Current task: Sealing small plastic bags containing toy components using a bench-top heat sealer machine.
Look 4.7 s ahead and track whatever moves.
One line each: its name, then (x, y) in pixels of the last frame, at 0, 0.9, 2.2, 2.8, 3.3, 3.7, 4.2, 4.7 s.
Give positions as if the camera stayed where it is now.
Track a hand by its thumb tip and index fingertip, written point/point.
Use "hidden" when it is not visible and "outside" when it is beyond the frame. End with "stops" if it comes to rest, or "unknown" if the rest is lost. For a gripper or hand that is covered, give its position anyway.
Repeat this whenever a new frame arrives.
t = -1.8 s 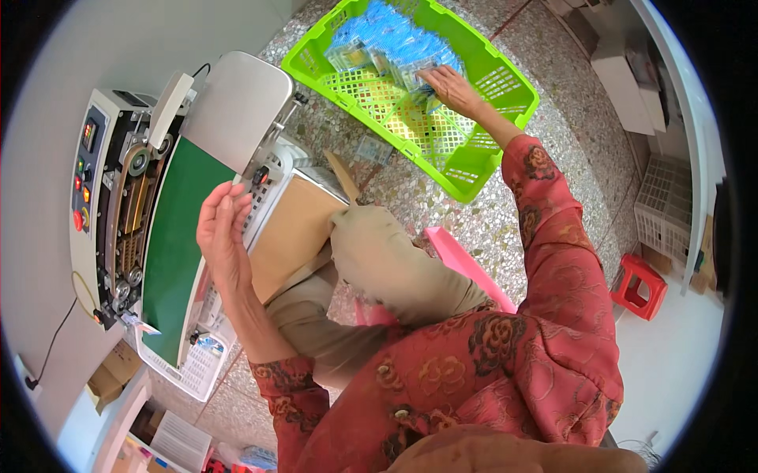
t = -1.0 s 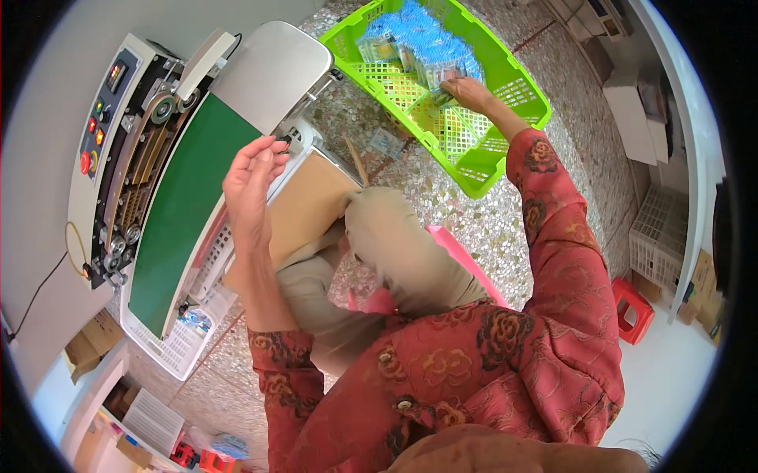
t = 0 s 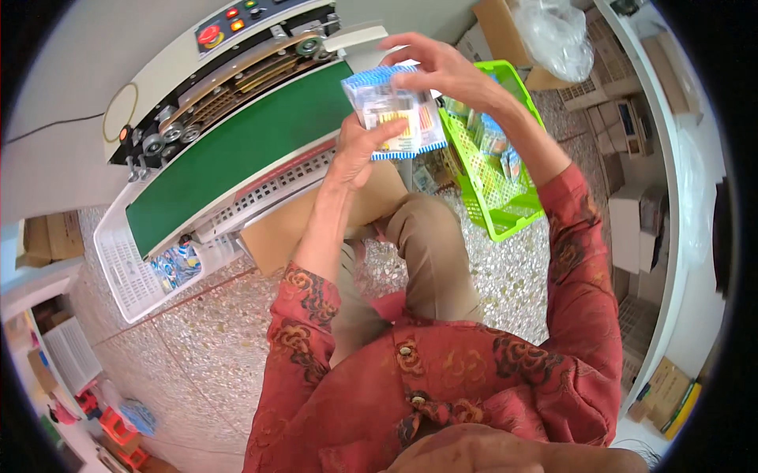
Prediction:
stack of blue-striped plastic bags: (394, 112) (339, 89) (314, 101) (307, 102) (316, 94) stops
small bag with pink parts: hidden hidden (348, 56) (277, 76) (277, 76) (277, 76) (277, 76) hidden
small bag with yellow parts: hidden hidden hidden hidden (333, 93) (355, 64) (376, 56) (349, 57)
left hand: (406, 124)/(400, 100) (352, 99)/(341, 82) (331, 104)/(314, 92) (322, 102)/(306, 92) (335, 95)/(319, 87) (340, 96)/(324, 83) (336, 96)/(321, 86) (328, 99)/(313, 89)
right hand: (409, 82)/(394, 58) (381, 76)/(383, 78) (355, 69)/(352, 66) (337, 68)/(335, 66) (351, 111)/(358, 95) (372, 86)/(375, 84) (379, 69)/(373, 63) (352, 64)/(351, 66)

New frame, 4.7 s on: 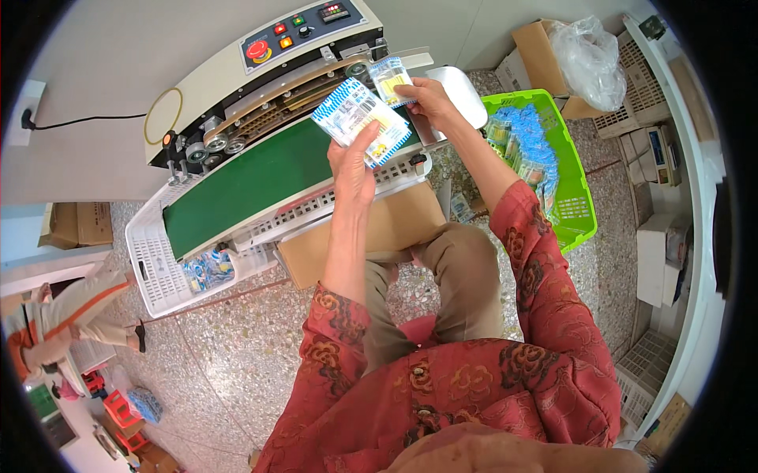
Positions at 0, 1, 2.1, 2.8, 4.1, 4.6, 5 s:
small bag with yellow parts: (392, 83) (267, 144) (267, 144) hidden hidden hidden hidden
small bag with yellow parts: hidden (397, 99) (369, 90) (270, 142) (270, 142) hidden hidden
small bag with pink and yellow parts: hidden hidden hidden (389, 110) (364, 89) (286, 132) (286, 132)
right hand: (395, 90)/(394, 92) (418, 107)/(418, 109) (376, 93)/(377, 91) (404, 110)/(403, 109) (376, 93)/(375, 93) (398, 107)/(397, 103) (386, 141)/(390, 121)

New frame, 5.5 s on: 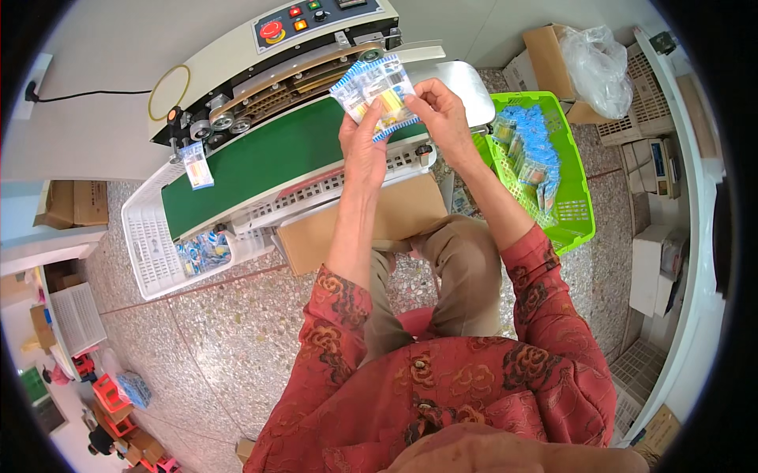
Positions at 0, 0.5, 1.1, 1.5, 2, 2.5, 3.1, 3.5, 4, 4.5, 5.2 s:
stack of blue-striped plastic bags: (365, 101) (360, 106) (360, 107) (360, 106) (387, 111) (367, 106) (372, 113) (365, 113) (359, 111) (363, 112) (360, 106)
small bag with yellow parts: (388, 95) (419, 86) (392, 74) (327, 90) (327, 90) (327, 90) (327, 90) hidden hidden hidden hidden
small bag with orange and yellow parts: hidden hidden hidden hidden (384, 106) (399, 93) (428, 83) (409, 75) (363, 81) (286, 119) (286, 119)
small bag with pink parts: hidden hidden hidden hidden hidden hidden hidden hidden hidden (372, 115) (396, 103)
left hand: (376, 104)/(369, 94) (376, 109)/(362, 99) (371, 110)/(359, 100) (376, 110)/(361, 100) (406, 118)/(392, 104) (394, 110)/(381, 95) (384, 112)/(373, 103) (375, 111)/(362, 103) (370, 110)/(358, 104) (381, 109)/(367, 103) (380, 107)/(373, 98)
right hand: (404, 103)/(407, 104) (414, 95)/(409, 85) (388, 80)/(388, 78) (392, 77)/(393, 66) (404, 83)/(405, 78) (413, 84)/(406, 80) (426, 88)/(420, 82) (405, 83)/(403, 78) (364, 88)/(365, 83) (398, 109)/(398, 97) (412, 109)/(410, 107)

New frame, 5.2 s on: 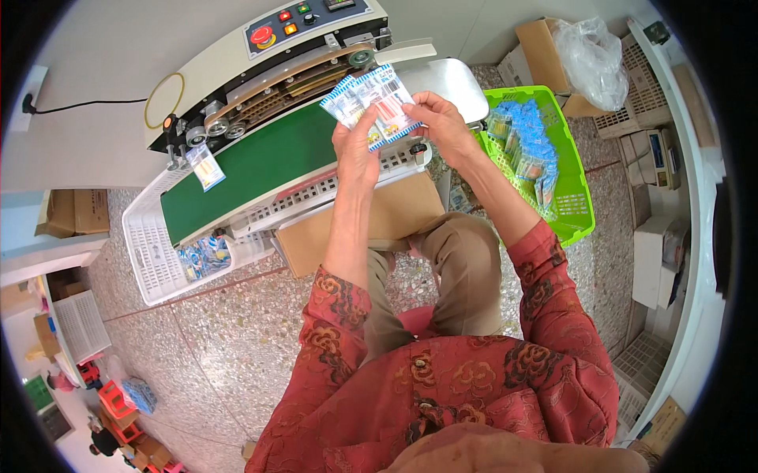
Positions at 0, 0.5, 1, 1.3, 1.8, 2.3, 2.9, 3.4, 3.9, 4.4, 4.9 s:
small bag with pink parts: (388, 103) (414, 77) (365, 78) (313, 101) (313, 101) (313, 101) (313, 101) hidden hidden hidden hidden
small bag with yellow parts: hidden hidden hidden (368, 114) (388, 98) (382, 76) (205, 180) (205, 180) (205, 180) (205, 180) hidden
small bag with yellow parts: hidden hidden hidden hidden hidden hidden (362, 106) (393, 71) (348, 110) stops
left hand: (372, 107)/(365, 99) (365, 110)/(355, 102) (365, 110)/(351, 103) (369, 112)/(354, 102) (377, 112)/(364, 103) (359, 110)/(354, 105) (370, 106)/(372, 106) (378, 109)/(381, 103) (372, 110)/(376, 105) (378, 113)/(379, 106) (408, 118)/(405, 111)
right hand: (405, 108)/(403, 106) (413, 80)/(410, 81) (370, 82)/(369, 84) (379, 92)/(377, 91) (396, 103)/(390, 101) (384, 78)/(383, 82) (385, 111)/(382, 112) (400, 78)/(402, 80) (380, 85)/(380, 81) (508, 208)/(521, 193) (494, 230)/(509, 212)

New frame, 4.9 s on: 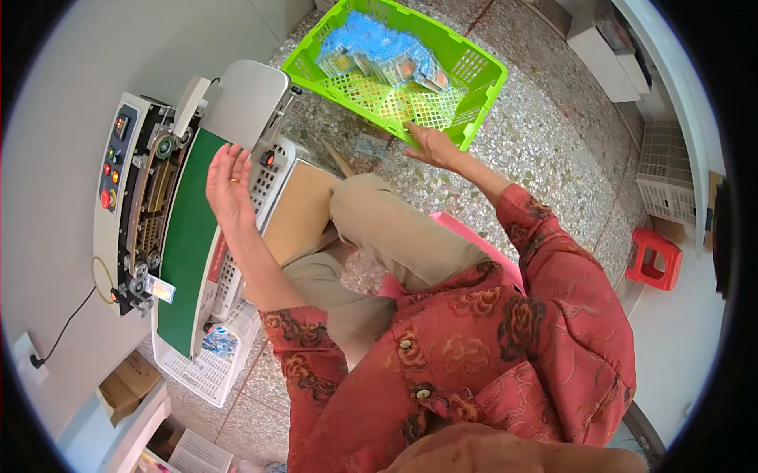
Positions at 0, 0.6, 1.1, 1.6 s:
green plastic basket: (396, 73) (396, 74) (398, 89) (395, 95)
left hand: (223, 156)/(225, 147) (244, 142)/(245, 135) (235, 147)/(237, 139) unknown
right hand: (406, 151)/(407, 124) (406, 148)/(414, 140) (400, 159)/(406, 158) (404, 144)/(406, 126)

